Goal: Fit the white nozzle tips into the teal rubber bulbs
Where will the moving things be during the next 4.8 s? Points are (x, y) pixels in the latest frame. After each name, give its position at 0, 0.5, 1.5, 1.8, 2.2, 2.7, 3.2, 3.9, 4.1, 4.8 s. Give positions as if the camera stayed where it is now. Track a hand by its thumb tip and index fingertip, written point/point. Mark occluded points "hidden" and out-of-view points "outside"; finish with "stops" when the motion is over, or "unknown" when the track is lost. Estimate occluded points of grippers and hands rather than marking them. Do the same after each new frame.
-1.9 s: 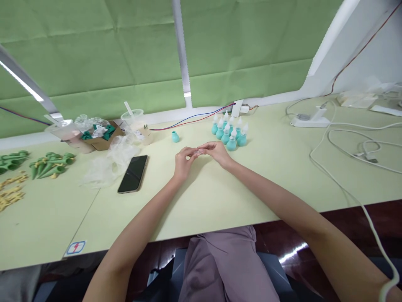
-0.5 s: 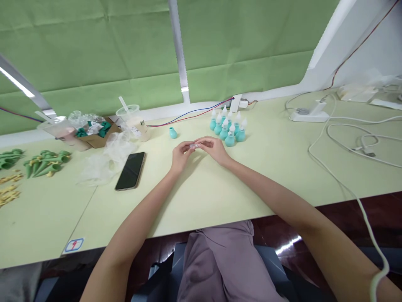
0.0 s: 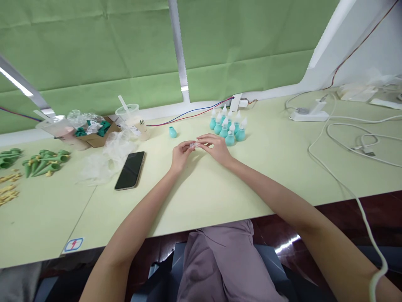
left hand: (197, 146)/(196, 143) (197, 147)/(197, 144) (197, 145)/(194, 145) (198, 147)/(195, 145) (196, 147)/(197, 142) (193, 147)/(197, 143) (194, 150)/(198, 144) (192, 148)/(192, 143) (185, 145)/(183, 141) (193, 148)/(192, 144)
right hand: (198, 145)/(194, 144) (198, 146)/(195, 146) (198, 148)/(195, 143) (196, 148)/(193, 143) (198, 144)/(195, 141) (198, 145)/(195, 142) (196, 146)/(196, 144) (197, 140)/(197, 132) (200, 140)/(200, 129) (197, 143)/(198, 141)

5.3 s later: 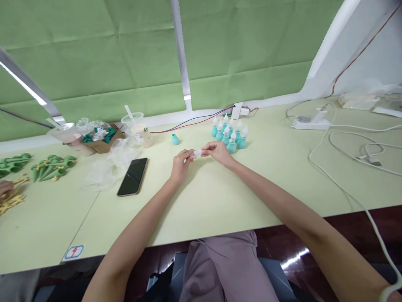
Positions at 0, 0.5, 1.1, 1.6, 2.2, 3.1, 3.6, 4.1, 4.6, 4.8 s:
teal rubber bulb: (176, 140) (176, 140) (176, 140) (176, 138) (189, 156) (191, 160) (195, 163) (191, 157) (192, 156) (199, 155)
white nozzle tip: (197, 154) (198, 153) (202, 149) (200, 151) (200, 152) (199, 159) (200, 161) (202, 149) (194, 144) (199, 141)
left hand: (195, 156)/(197, 153) (195, 157)/(199, 153) (179, 144)/(172, 136) (178, 139)/(176, 137) (194, 157)/(193, 154) (197, 160)/(195, 158) (200, 163)/(199, 161) (198, 155)/(199, 150) (186, 149)/(193, 145) (173, 146)/(180, 143)
right hand: (200, 153)/(201, 151) (200, 154)/(203, 152) (202, 149)/(201, 146) (201, 149)/(200, 148) (200, 150)/(199, 147) (198, 159)/(198, 158) (198, 162)/(199, 161) (198, 153)/(198, 141) (190, 162)/(189, 157) (197, 156)/(200, 156)

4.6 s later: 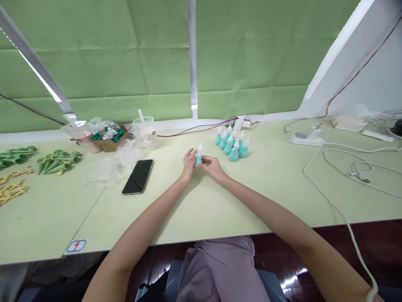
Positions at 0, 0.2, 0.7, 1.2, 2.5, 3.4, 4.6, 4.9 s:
teal rubber bulb: (199, 160) (205, 160) (206, 161) (205, 160) (208, 141) stops
white nozzle tip: (200, 149) (205, 147) (206, 148) (207, 147) (211, 133) stops
white nozzle base: (236, 148) (236, 148) (236, 148) (236, 148) (236, 148) (236, 148) (236, 148) (226, 151)
white nozzle tip: (237, 144) (237, 144) (237, 144) (237, 144) (237, 144) (237, 144) (237, 144) (227, 147)
left hand: (192, 153)/(198, 151) (180, 150)/(185, 147) (174, 149)/(181, 151) (178, 151)/(183, 153) (181, 152)/(185, 154) (182, 152)/(187, 155) (189, 160)/(188, 167) (189, 160)/(187, 167)
right hand: (195, 165)/(195, 161) (201, 161)/(204, 161) (203, 160)/(206, 160) (204, 160)/(206, 160) (206, 142)/(210, 140) (209, 142)/(214, 135) (191, 163)/(192, 164) (209, 144)/(208, 143)

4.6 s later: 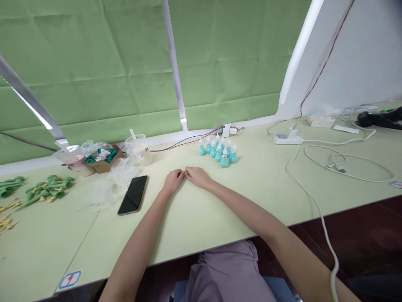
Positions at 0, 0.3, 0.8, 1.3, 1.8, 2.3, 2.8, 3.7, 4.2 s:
teal rubber bulb: (224, 162) (224, 162) (215, 161) (182, 172) (183, 174) (167, 162) stops
white nozzle base: (225, 156) (216, 159) (201, 164) (186, 169) (187, 170) (165, 156) stops
white nozzle tip: (225, 152) (217, 155) (203, 161) (189, 167) (191, 168) (196, 163) (194, 165) (189, 168) (188, 169)
left hand: (184, 172)/(183, 178) (184, 172)/(183, 179) (184, 171)/(184, 176) (185, 174)/(186, 168) (186, 173)/(185, 170) (167, 156)/(165, 155) (165, 159)/(162, 157) (188, 170)/(190, 169) (188, 169)/(190, 171)
right hand: (186, 175)/(187, 175) (200, 154)/(200, 153) (213, 153)/(216, 152) (187, 167)/(187, 168) (191, 164)/(189, 164) (195, 163)/(194, 161) (193, 165)/(193, 164) (191, 167)/(191, 165) (190, 166)/(191, 166)

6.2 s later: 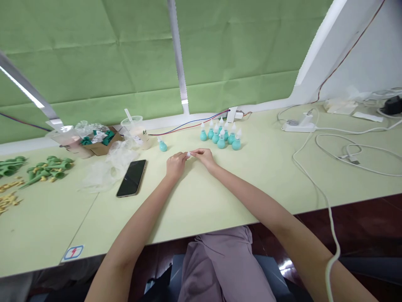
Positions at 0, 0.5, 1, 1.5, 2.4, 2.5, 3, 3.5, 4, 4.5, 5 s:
teal rubber bulb: (163, 147) (163, 147) (163, 147) (163, 147) (168, 145) (177, 151) (182, 162) stops
white nozzle base: (160, 141) (160, 141) (160, 141) (160, 141) (172, 141) (182, 147) (184, 153) (187, 160) (187, 160) (187, 160) (187, 155)
left hand: (186, 156)/(188, 155) (179, 156)/(184, 154) (183, 157)/(183, 157) (176, 151)/(177, 147) (174, 143)/(173, 138) (182, 150)/(181, 142) (188, 162)/(184, 153) stops
right hand: (190, 153)/(190, 153) (199, 153)/(197, 152) (197, 157)/(194, 152) (201, 149)/(198, 147) (198, 147)/(194, 145) (194, 150)/(192, 147) (190, 156)/(190, 158) (188, 159)/(189, 159) (190, 159)/(188, 161) (190, 159)/(189, 160) (192, 151)/(191, 153)

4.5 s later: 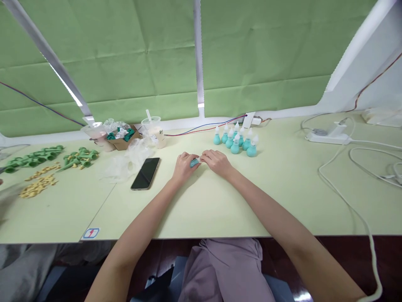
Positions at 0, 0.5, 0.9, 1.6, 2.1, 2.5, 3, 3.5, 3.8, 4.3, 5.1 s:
teal rubber bulb: (194, 163) (193, 160) (194, 159) (182, 151) (187, 154) (188, 152) (187, 152) (200, 153) (201, 152) (176, 145) (180, 145)
white nozzle base: (199, 160) (199, 156) (200, 155) (186, 147) (187, 147) (187, 146) (186, 146) (205, 148) (206, 146) (213, 138) (193, 144)
left hand: (199, 163)/(199, 159) (199, 161)/(198, 156) (201, 159)/(199, 153) (187, 149)/(185, 146) (189, 145)/(186, 144) (190, 146)/(185, 145) (187, 148)/(183, 144) (202, 152)/(201, 148) (205, 151)/(203, 148) (181, 143)/(179, 141) (183, 145)/(181, 142)
right hand: (202, 160)/(200, 161) (205, 152)/(203, 155) (208, 149)/(206, 152) (216, 146)/(214, 147) (214, 154)/(213, 153) (216, 152)/(213, 152) (216, 152)/(213, 152) (202, 149)/(203, 144) (205, 147)/(205, 144) (212, 139)/(210, 135) (192, 148)/(190, 140)

